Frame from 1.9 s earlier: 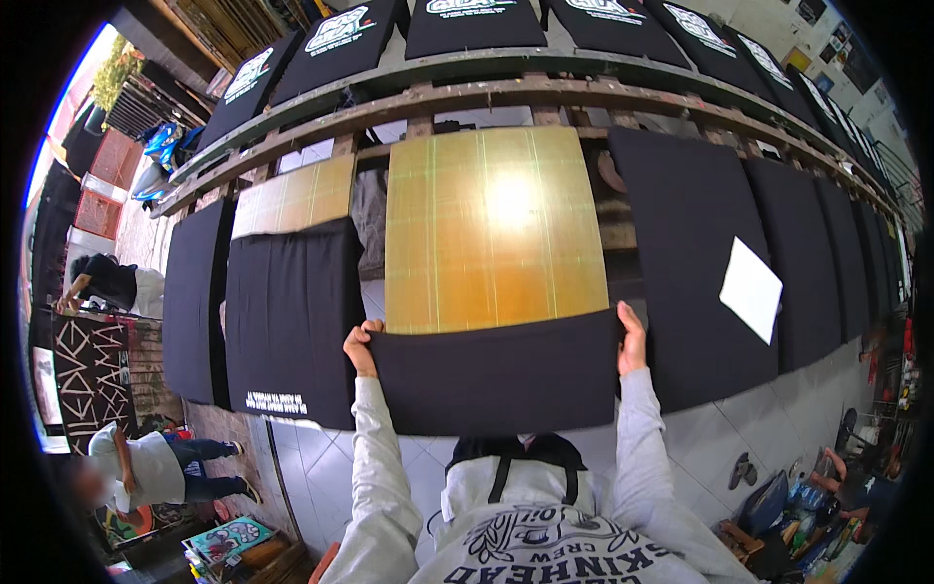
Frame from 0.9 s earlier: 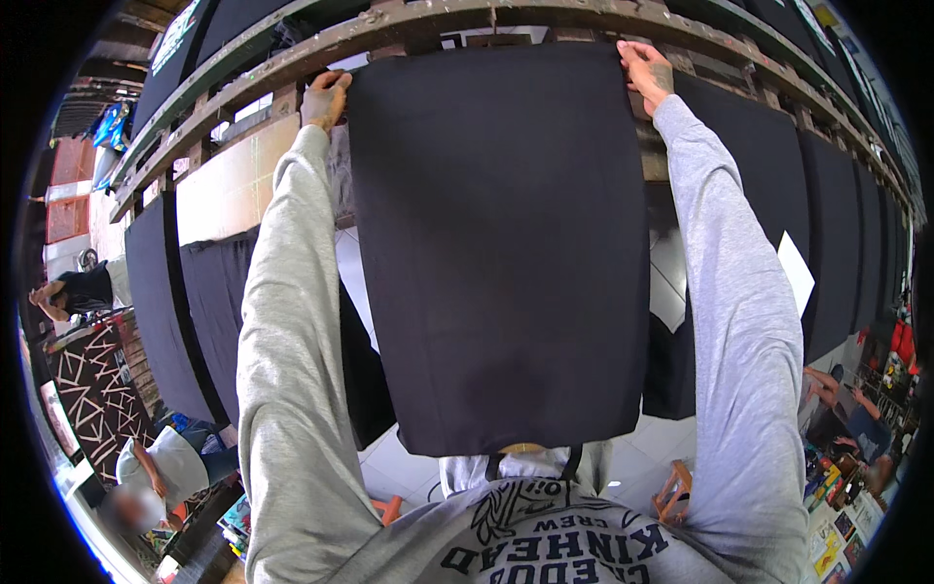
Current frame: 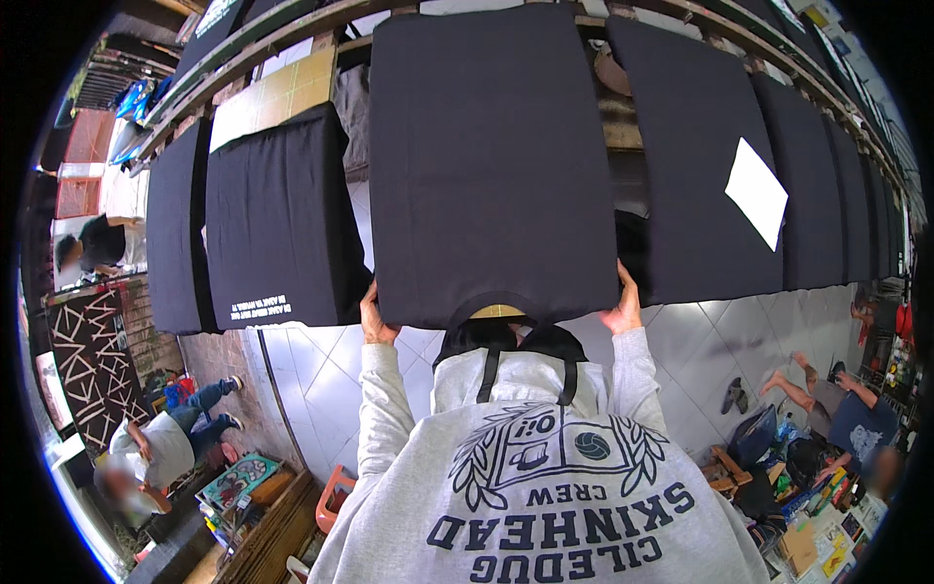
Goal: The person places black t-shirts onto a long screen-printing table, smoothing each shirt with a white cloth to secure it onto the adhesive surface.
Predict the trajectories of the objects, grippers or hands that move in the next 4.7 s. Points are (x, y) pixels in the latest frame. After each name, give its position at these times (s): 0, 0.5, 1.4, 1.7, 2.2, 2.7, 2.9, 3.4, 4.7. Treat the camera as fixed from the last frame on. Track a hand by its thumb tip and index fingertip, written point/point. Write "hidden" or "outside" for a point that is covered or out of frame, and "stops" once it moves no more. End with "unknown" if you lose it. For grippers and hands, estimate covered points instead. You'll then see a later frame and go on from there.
left hand: (371, 280)/(386, 273) (356, 291)/(374, 282) (358, 283)/(375, 275) (353, 290)/(389, 273) (444, 331)/(447, 334) (448, 347)/(450, 350) (448, 346)/(449, 350) (449, 344)/(446, 355) (404, 362)/(402, 365)
right hand: (626, 260)/(601, 258) (651, 266)/(635, 257) (645, 270)/(635, 259) (653, 283)/(630, 273) (561, 329)/(566, 336) (567, 348)/(575, 358) (564, 346)/(578, 360) (561, 340)/(571, 351) (596, 337)/(596, 335)

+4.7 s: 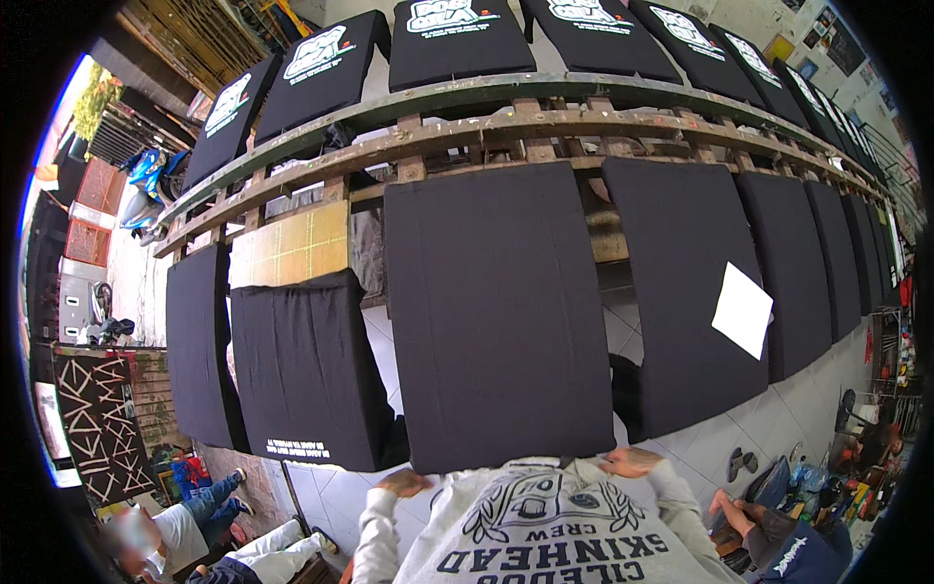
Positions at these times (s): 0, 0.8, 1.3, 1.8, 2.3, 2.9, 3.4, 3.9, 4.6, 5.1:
black t-shirt: (496, 310) (496, 293) (494, 290) (497, 308) stops
white cloth: (743, 310) (743, 310) (743, 310) (743, 310) (743, 310) (687, 324) (566, 427) (565, 382) (532, 420) (449, 376)
left hand: (429, 492)/(426, 492) (390, 196)/(387, 198) (372, 199)/(387, 200) (396, 299)/(409, 297) (366, 299)/(384, 293) (498, 390)/(476, 357) (570, 444)/(550, 402) (592, 399)/(578, 354) (557, 437)/(539, 396) (472, 395)/(462, 350)
right hand: (597, 466)/(597, 461) (579, 169)/(588, 173) (594, 167)/(587, 167) (604, 271)/(587, 272) (694, 263)/(687, 254) (694, 351)/(700, 342) (563, 438)/(568, 405) (550, 403)/(551, 362) (516, 440)/(512, 400) (434, 398)/(433, 354)

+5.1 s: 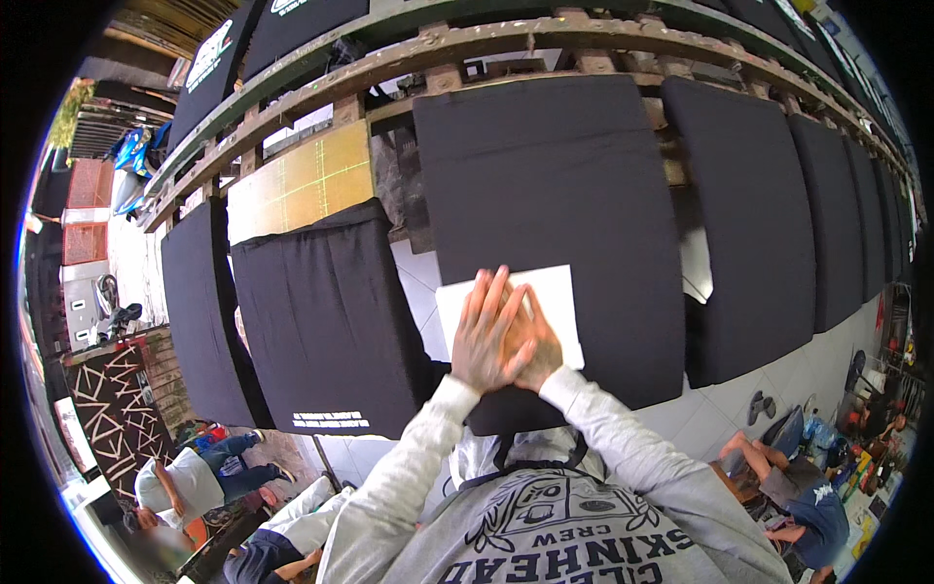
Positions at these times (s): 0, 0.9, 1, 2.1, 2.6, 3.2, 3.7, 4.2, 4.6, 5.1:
white cloth: (509, 321) (498, 300) (500, 281) (549, 385) (602, 329) (622, 308) stops
black t-shirt with white print: (321, 324) (321, 324) (321, 324) (321, 324) (321, 324) (333, 326) (335, 353) (370, 380) (379, 425) (425, 554)
left hand: (539, 343)/(522, 288) (527, 333)/(522, 275) (529, 309)/(524, 252) (558, 416)/(582, 369) (299, 314)/(273, 289) (264, 401)/(256, 387) (278, 424)/(297, 412) (258, 393)/(255, 375) (268, 387)/(266, 379) (414, 562)/(409, 555)
right hand: (488, 347)/(483, 295) (479, 322)/(489, 272) (480, 300)/(490, 249) (514, 381)/(546, 347) (572, 319)/(607, 282) (427, 437)/(439, 396) (453, 456)/(458, 443) (483, 500)/(493, 489) (507, 516)/(516, 508) outside/(404, 561)

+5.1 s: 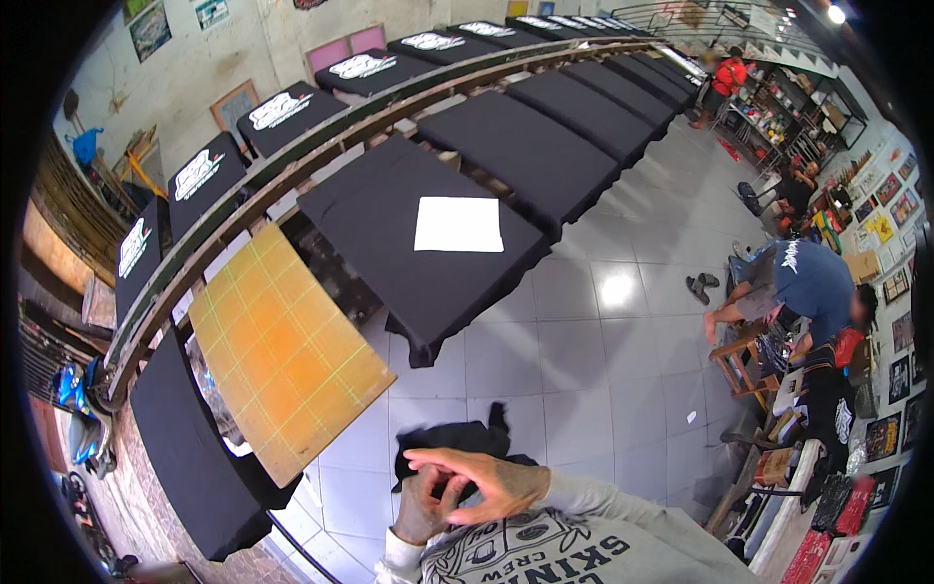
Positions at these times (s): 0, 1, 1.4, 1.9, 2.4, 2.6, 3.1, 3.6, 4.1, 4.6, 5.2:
black t-shirt with white print: (452, 445) (507, 434) (548, 360) (419, 272) (367, 272) (337, 294) (301, 299) (287, 322) (327, 399) (409, 475) (319, 403)
left hand: (457, 480)/(445, 472) (508, 478)/(536, 462) (402, 432)/(422, 407) (80, 386)/(84, 373) unknown
right hand: (456, 508)/(425, 438) (618, 485)/(585, 427) (769, 290)/(744, 294) (780, 135)/(752, 91) (763, 24)/outside (751, 22)/outside (731, 24)/outside (718, 39)/(687, 14) (723, 146)/(696, 124) (484, 339)/(486, 336) (353, 255)/(355, 262)

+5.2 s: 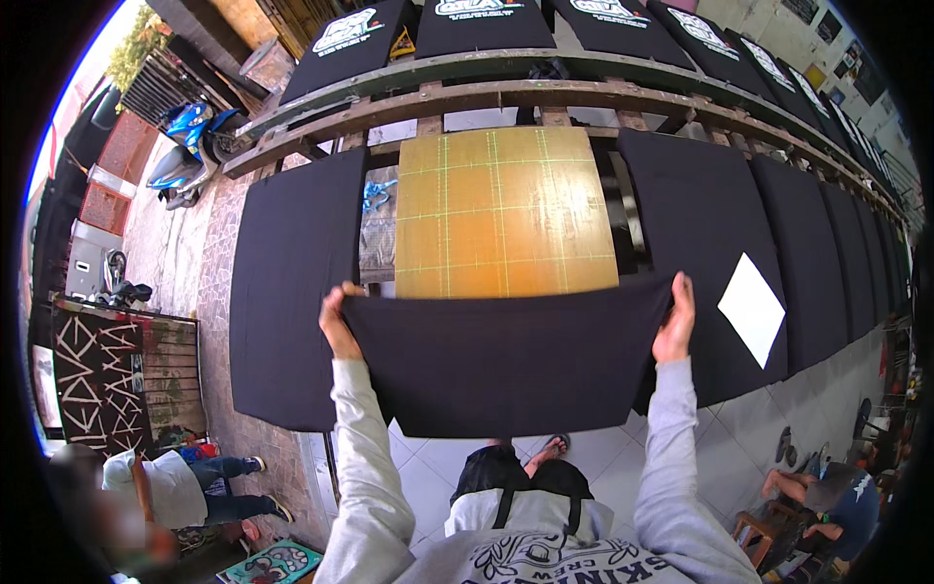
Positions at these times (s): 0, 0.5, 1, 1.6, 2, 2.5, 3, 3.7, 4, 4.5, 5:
black t-shirt with white print: (504, 362) (506, 292) (505, 264) (504, 288) (504, 310) (509, 293) (510, 293) (504, 268) (492, 269) (497, 258) (503, 269)
left hand: (331, 292)/(340, 295) (377, 162)/(375, 162) (360, 112)/(369, 119) (394, 160)/(376, 144) (394, 411)/(386, 402) (395, 421)/(391, 423) (381, 416)/(406, 416) (355, 318)/(351, 311) (391, 138)/(384, 132) (403, 119)/(396, 121) (415, 125)/(404, 127)
right hand: (678, 273)/(673, 279) (618, 134)/(626, 145) (599, 105)/(604, 105) (601, 134)/(614, 111) (636, 389)/(640, 378) (631, 391)/(635, 397) (636, 392)/(626, 408) (646, 305)/(650, 313) (578, 120)/(587, 129) (583, 110)/(593, 119) (588, 122)/(599, 130)

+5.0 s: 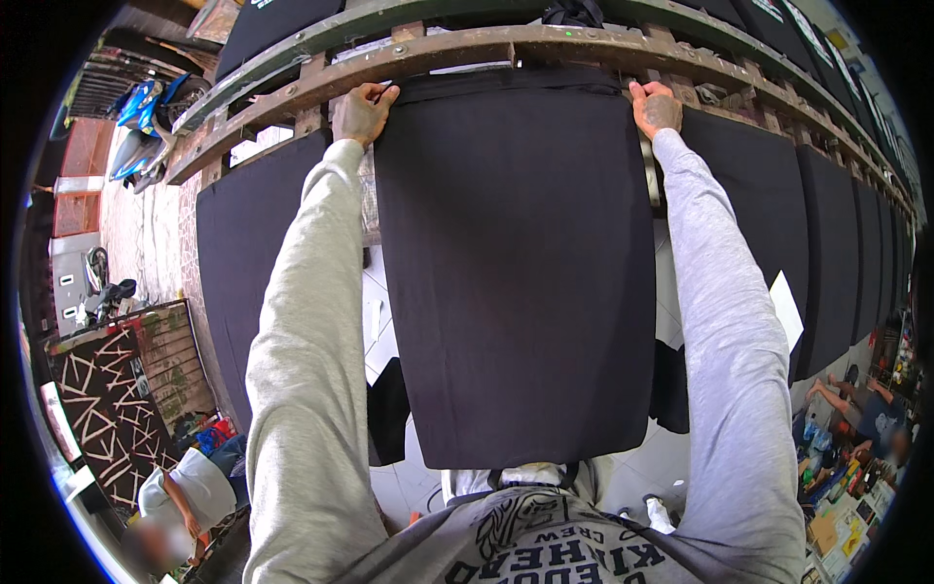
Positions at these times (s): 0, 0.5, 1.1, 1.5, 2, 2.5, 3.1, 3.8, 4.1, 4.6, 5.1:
black t-shirt with white print: (518, 263) (516, 267) (515, 263) (521, 279) (518, 296) (528, 287) (512, 273) (528, 269) (524, 266) (520, 287) (530, 301)
left hand: (397, 89)/(381, 90) (371, 94)/(361, 105) (386, 94)/(371, 106) (347, 219)/(347, 209) (406, 421)/(425, 408) (387, 406)/(404, 392) (376, 409)/(384, 391) (378, 412)/(387, 395) (379, 393)/(394, 379) (387, 429)/(427, 406) (490, 465)/(498, 461)
right hand: (627, 84)/(639, 93) (621, 97)/(626, 102) (628, 96)/(633, 104) (701, 212)/(680, 215) (652, 384)/(621, 384) (678, 373)/(657, 358) (678, 361)/(663, 348) (679, 364)/(668, 349) (672, 362)/(661, 347) (657, 392)/(637, 377) (590, 451)/(586, 446)

